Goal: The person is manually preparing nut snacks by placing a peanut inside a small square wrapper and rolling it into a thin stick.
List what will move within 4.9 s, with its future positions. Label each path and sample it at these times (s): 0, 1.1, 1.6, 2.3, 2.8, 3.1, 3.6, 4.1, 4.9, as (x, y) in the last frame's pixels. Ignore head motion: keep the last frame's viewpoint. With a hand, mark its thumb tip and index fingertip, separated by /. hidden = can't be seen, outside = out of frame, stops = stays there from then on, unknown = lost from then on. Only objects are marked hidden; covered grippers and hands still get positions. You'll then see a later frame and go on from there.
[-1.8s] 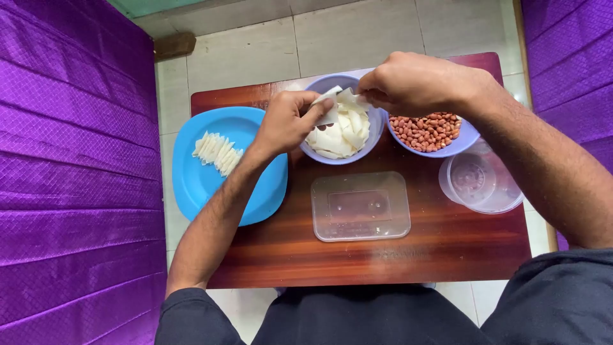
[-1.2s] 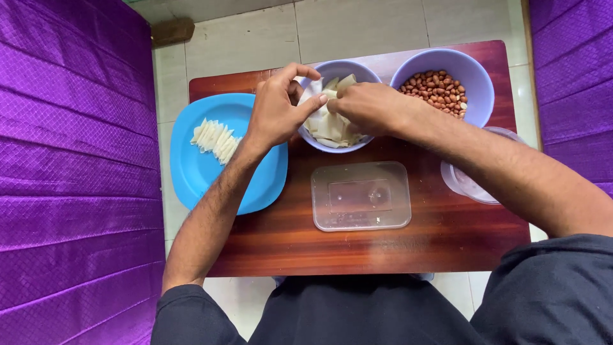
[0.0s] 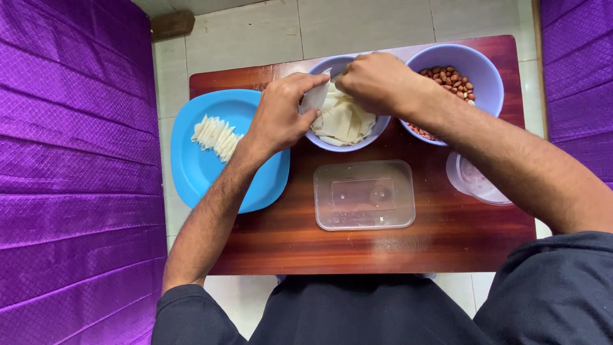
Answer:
small white square wrapper: (315, 95) (332, 97) (350, 87) (351, 102) (369, 145) (369, 184) (364, 186) (368, 191) (374, 198)
left hand: (314, 111)/(327, 76) (323, 114)/(332, 77) (345, 91)/(344, 97) (361, 112)/(348, 86) (384, 164)/(371, 120) (384, 205)/(364, 153) (358, 200)/(357, 198) (368, 214)/(361, 205) (371, 229)/(371, 221)
right hand: (357, 86)/(357, 89) (357, 82)/(355, 86) (352, 75)/(351, 75) (363, 97)/(353, 88) (385, 144)/(378, 124) (388, 178)/(382, 154) (373, 211)/(369, 203) (372, 234)/(370, 220) (400, 230)/(394, 222)

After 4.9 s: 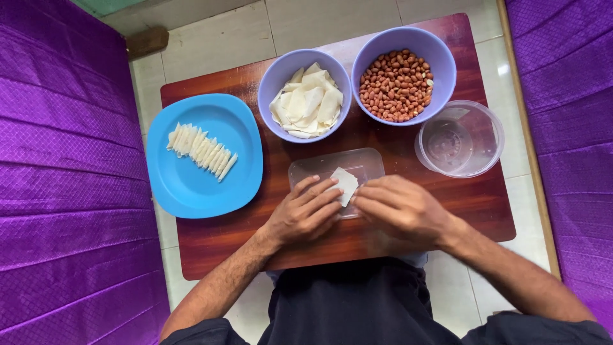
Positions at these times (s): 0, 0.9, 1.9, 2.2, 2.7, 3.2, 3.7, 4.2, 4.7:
left hand: (340, 214)/(340, 207) (352, 219)/(340, 208) (382, 71)/(379, 79) (371, 67)/(381, 70) (354, 67)/(386, 55) (361, 68)/(377, 54) (376, 89)/(374, 89) (379, 63)/(375, 72) (389, 90)/(395, 56)
right hand: (361, 210)/(357, 203) (414, 74)/(402, 73) (428, 71)/(415, 77) (424, 69)/(420, 71) (423, 69)/(423, 72) (402, 84)/(401, 90) (433, 62)/(431, 63) (410, 76)/(409, 81) (409, 74)/(400, 72)

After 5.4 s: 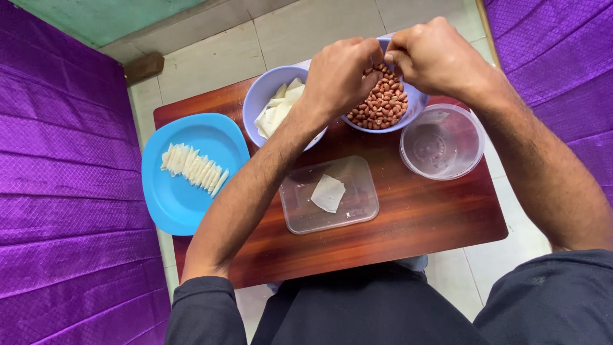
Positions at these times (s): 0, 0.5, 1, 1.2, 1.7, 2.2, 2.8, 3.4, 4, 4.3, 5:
small white square wrapper: (328, 194) (328, 194) (328, 194) (328, 194) (328, 194) (328, 194) (321, 185) stops
reddish-brown peanut: hidden hidden hidden (382, 68) (362, 96) (322, 139) hidden hidden hidden hidden hidden
left hand: (375, 71)/(373, 62) (371, 95)/(370, 96) (370, 91)/(373, 92) (387, 65)/(384, 65) (363, 94)/(357, 96) (319, 140)/(320, 146) (317, 197)/(316, 197) (318, 203)/(318, 202) stops
right hand: (391, 55)/(394, 63) (408, 87)/(400, 92) (408, 77)/(390, 79) (394, 73)/(387, 72) (365, 99)/(360, 95) (327, 147)/(320, 137) (334, 196)/(328, 192) (330, 193)/(328, 189) (329, 200)/(328, 199) (328, 198)/(327, 197) (326, 204)/(326, 201)

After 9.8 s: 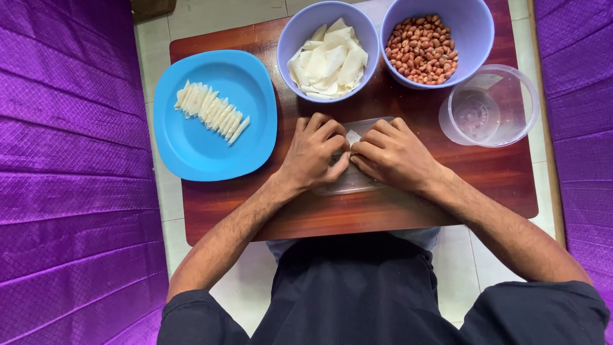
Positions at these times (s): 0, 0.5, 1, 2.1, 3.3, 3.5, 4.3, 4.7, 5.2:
small white square wrapper: (351, 141) (352, 138) (352, 138) (353, 138) (357, 174) (360, 172) (361, 115) (362, 109) (354, 111)
left hand: (347, 152)/(343, 151) (347, 148)/(343, 148) (347, 148)/(343, 148) (349, 138)/(344, 135) (363, 183)/(364, 173) (366, 182)/(368, 176) (358, 116)/(369, 118) (357, 108)/(372, 107) (349, 112)/(364, 109)
right hand: (357, 152)/(361, 151) (358, 146)/(359, 146) (359, 145)/(364, 148) (359, 138)/(364, 140) (376, 178)/(378, 175) (374, 180)/(376, 175) (488, 85)/(481, 73) (472, 122)/(475, 123) (382, 121)/(375, 115)

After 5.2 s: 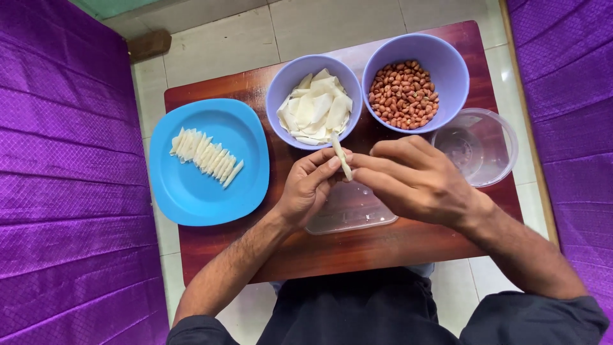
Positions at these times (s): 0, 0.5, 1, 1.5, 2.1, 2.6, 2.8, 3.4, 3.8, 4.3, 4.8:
small white square wrapper: (341, 157) (315, 153) (316, 168) (329, 166) (331, 161) (331, 159) (327, 158) (324, 161) (322, 167) (330, 163) (305, 194)
left hand: (337, 159)/(351, 155) (313, 154)/(320, 143) (332, 175)/(326, 163) (330, 169)/(327, 166) (332, 171)/(323, 161) (330, 171)/(324, 158) (325, 168)/(322, 160) (327, 165)/(324, 157) (329, 168)/(326, 156) (326, 165)/(325, 160) (304, 196)/(301, 194)
right hand: (367, 178)/(360, 171) (315, 168)/(315, 148) (327, 168)/(330, 170) (335, 164)/(334, 162) (334, 167)/(331, 159) (332, 166)/(330, 164) (332, 166)/(330, 161) (329, 168)/(328, 162) (330, 165)/(334, 166) (332, 161)/(330, 161) (312, 191)/(309, 189)

